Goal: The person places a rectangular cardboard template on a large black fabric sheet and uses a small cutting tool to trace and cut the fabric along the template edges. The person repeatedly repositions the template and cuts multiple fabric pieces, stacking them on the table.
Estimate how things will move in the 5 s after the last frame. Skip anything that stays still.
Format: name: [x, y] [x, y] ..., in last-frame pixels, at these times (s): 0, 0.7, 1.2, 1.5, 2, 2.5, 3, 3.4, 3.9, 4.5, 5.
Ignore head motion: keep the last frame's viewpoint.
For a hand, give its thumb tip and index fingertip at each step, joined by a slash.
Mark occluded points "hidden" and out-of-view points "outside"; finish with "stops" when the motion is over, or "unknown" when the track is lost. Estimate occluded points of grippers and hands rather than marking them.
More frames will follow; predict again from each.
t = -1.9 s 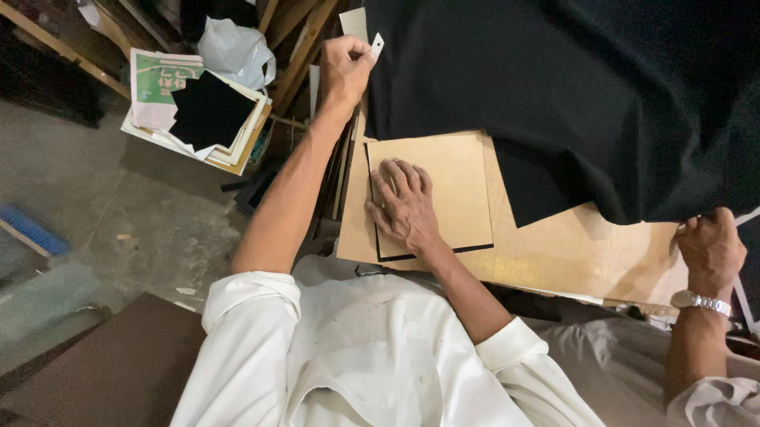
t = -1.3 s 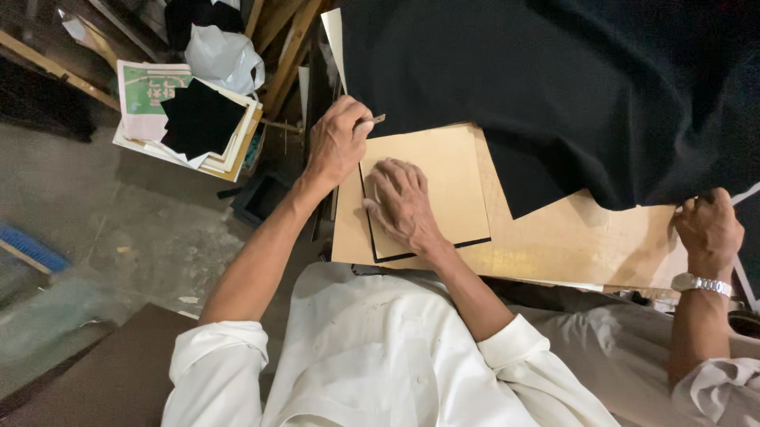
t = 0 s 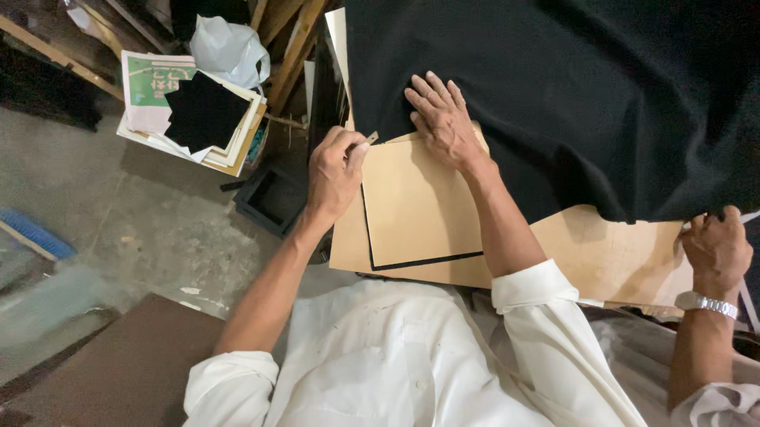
square cardboard template: [424, 199] [423, 199] [425, 198] [423, 198] [423, 198] [423, 194] [424, 195] [423, 194] [418, 182] [411, 189] [410, 191]
small metal cutting blade: [372, 139] [388, 137] [387, 116] [386, 103] [385, 83] [383, 73] [389, 65] [387, 27] [442, 190] [476, 235] [489, 216]
large black fabric sheet: [558, 93] [557, 94] [557, 94] [557, 94] [563, 83] [572, 89] [577, 83] [588, 85] [600, 121] stops
left hand: [365, 145]/[362, 143] [378, 138]/[377, 138] [370, 153]/[374, 147] [342, 152]/[344, 144] [377, 85]/[374, 87] [372, 75]/[374, 78] [378, 64]/[381, 70] [381, 30]/[375, 32] [445, 201]/[446, 195] [381, 239]/[361, 211] [370, 215]/[363, 197]
right hand: [414, 115]/[407, 90] [411, 171]/[409, 159] [404, 174]/[405, 163] [405, 173]/[405, 163] [390, 185]/[388, 163] [388, 185]/[387, 160] [389, 183]/[388, 159] [387, 183]/[385, 160] [449, 200]/[448, 192] [476, 237]/[475, 237] [519, 212]/[529, 199]

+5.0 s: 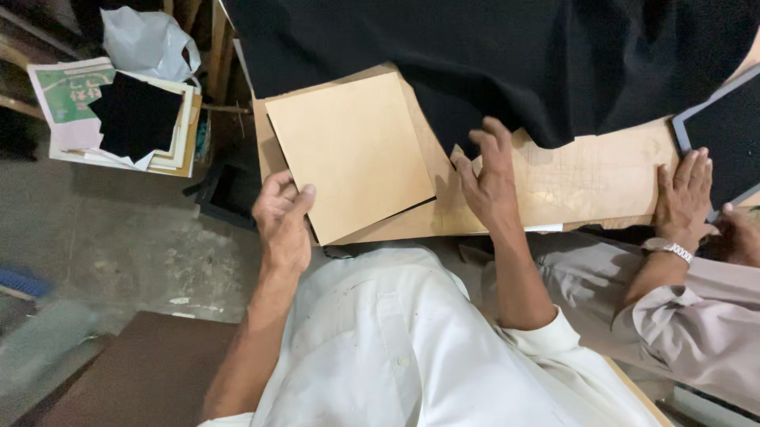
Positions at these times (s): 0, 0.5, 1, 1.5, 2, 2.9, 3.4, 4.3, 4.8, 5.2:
square cardboard template: [350, 155] [294, 133] [302, 130] [299, 145] [295, 161] [656, 83] [630, 110] [466, 120] [430, 122] [430, 122]
small metal cutting blade: [438, 164] [447, 140] [447, 140] [447, 140] [447, 140] [458, 135] [418, 160] [381, 168] [398, 163] [435, 168]
large black fabric sheet: [487, 53] [487, 53] [487, 53] [487, 53] [487, 53] [443, 5] [496, 24] [506, 2] stops
cut black fabric square: [416, 206] [364, 167] [526, 115] outside hidden hidden hidden hidden hidden hidden
left hand: [312, 189]/[303, 172] [248, 177]/[235, 161] [258, 131]/[248, 117] unknown
right hand: [462, 154]/[469, 138] [389, 186]/[400, 159] [578, 78]/[571, 57] outside outside [683, 156]/[696, 150] [660, 179]/[671, 173] [524, 138]/[529, 127] [473, 159]/[483, 133] [436, 183]/[441, 160]

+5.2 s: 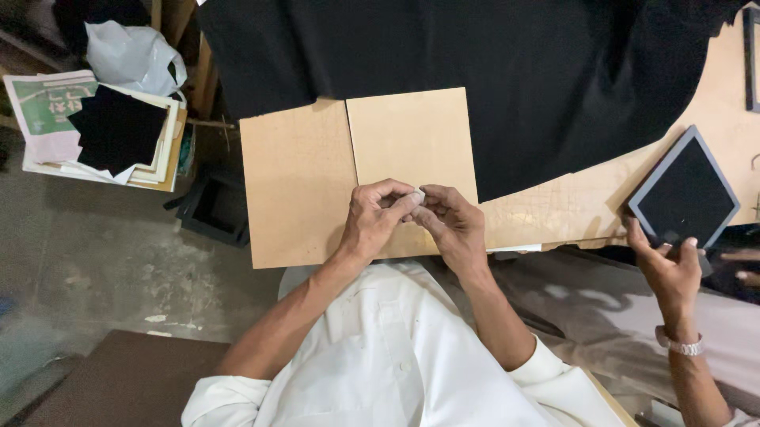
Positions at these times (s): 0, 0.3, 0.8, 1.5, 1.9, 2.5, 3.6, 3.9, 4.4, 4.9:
small metal cutting blade: [417, 197] [414, 200] [490, 167] [490, 156] [485, 159] [481, 161] [515, 107] [469, 70] [347, 95] [343, 100]
left hand: [416, 198]/[417, 197] [417, 201]/[417, 202] [356, 203]/[354, 163] [367, 208]/[364, 172] [367, 208]/[361, 175] [363, 210]/[357, 177] [446, 194]/[432, 127] [449, 195]/[429, 115] [441, 194]/[433, 125] [433, 187]/[431, 121]
right hand: [417, 211]/[422, 190] [416, 217]/[422, 197] [492, 171]/[491, 173] [490, 156]/[489, 156] [485, 161]/[486, 163] [481, 161]/[484, 167] [516, 114]/[515, 110] [469, 80]/[469, 76] [364, 93]/[348, 86] [359, 103]/[345, 95]

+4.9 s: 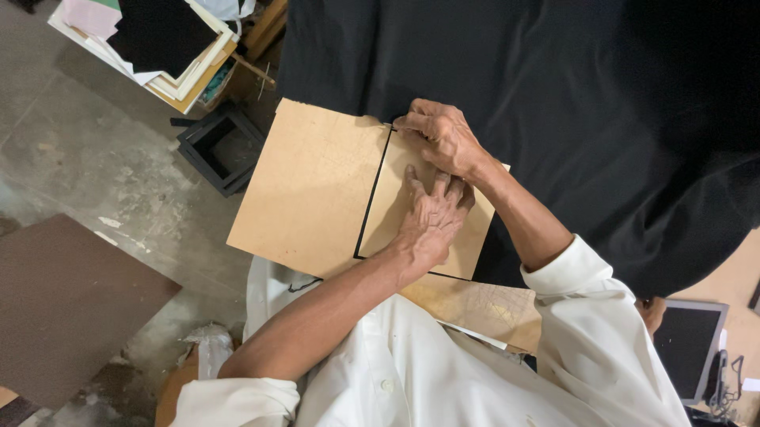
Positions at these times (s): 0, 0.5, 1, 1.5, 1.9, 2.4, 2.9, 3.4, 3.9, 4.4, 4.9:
square cardboard template: [432, 206] [433, 205] [433, 207] [427, 204] [424, 206] [422, 207] [420, 205] [421, 205] [422, 205] [416, 201] [425, 206]
small metal cutting blade: [393, 125] [397, 121] hidden hidden hidden hidden [547, 132] [505, 171] [504, 168] [468, 264] [486, 282]
left hand: [437, 243]/[465, 183] [441, 246]/[465, 184] [443, 242]/[462, 190] [436, 242]/[454, 189] [433, 254]/[454, 183] [430, 260]/[454, 184] [431, 264]/[474, 183] [429, 264]/[477, 183] [433, 264]/[478, 183] [429, 267]/[478, 185] [433, 256]/[434, 189]
right hand: [406, 134]/[396, 121] [414, 129]/[403, 119] [404, 134]/[400, 129] [424, 145]/[418, 138] [483, 165]/[482, 161] [521, 178]/[516, 176] [535, 150]/[539, 144] [503, 179]/[507, 171] [503, 177]/[503, 175] [463, 276]/[467, 277] [481, 291]/[486, 288]

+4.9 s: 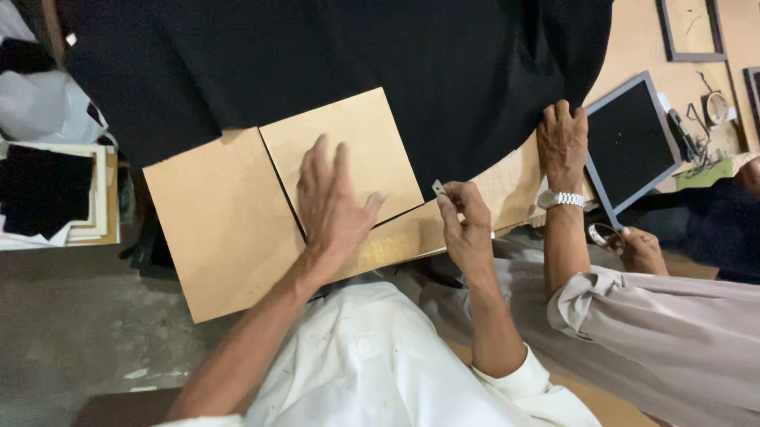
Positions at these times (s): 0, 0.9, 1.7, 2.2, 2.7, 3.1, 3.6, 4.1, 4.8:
square cardboard template: [341, 164] [320, 202] [472, 137] [462, 138] [461, 146] [440, 183] [419, 163] [441, 144] [492, 184]
small metal cutting blade: [438, 189] [392, 196] [474, 165] hidden hidden hidden hidden hidden hidden
cut black fabric square: hidden hidden [342, 172] [309, 186] [297, 212] [284, 69] outside outside hidden
left hand: [379, 200]/[335, 144] [292, 236]/[288, 224] [312, 221]/[299, 221] [305, 244]/[276, 190] [292, 227]/[283, 193] [328, 108]/[311, 48] outside outside [149, 22]/[127, 4]
right hand: [440, 199]/[442, 193] [394, 198]/[395, 199] [476, 172]/[472, 166] [474, 174]/[469, 163] [477, 175]/[481, 175] [466, 189]/[467, 186] [548, 147]/[564, 119] [650, 202]/[611, 153] [485, 195]/[478, 187]

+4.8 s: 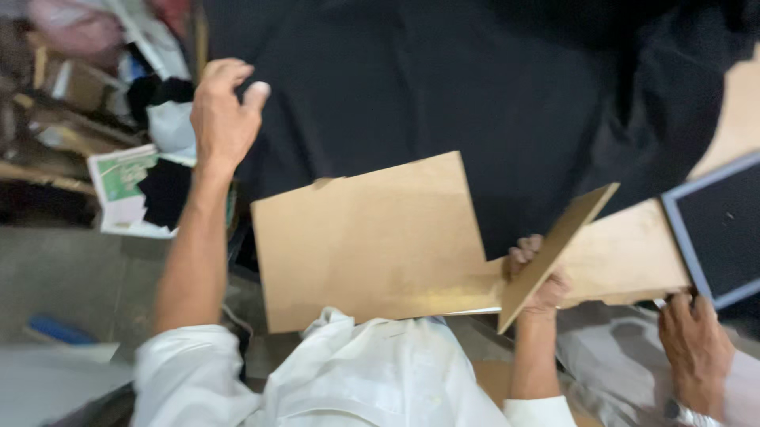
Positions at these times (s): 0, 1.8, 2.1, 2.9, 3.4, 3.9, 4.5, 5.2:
square cardboard template: [556, 255] [525, 269] [403, 175] [358, 162] [355, 168] stops
small metal cutting blade: hidden hidden [443, 170] [413, 159] [416, 158] [418, 158] stops
large black fabric sheet: [463, 95] hidden [333, 148] stops
right hand: [547, 263]/[541, 254] [573, 296]/[577, 291] [448, 176]/[450, 176] [418, 167]/[416, 166] [421, 165]/[420, 164] [421, 165]/[422, 165] [425, 161]/[425, 158] [427, 165]/[428, 168]

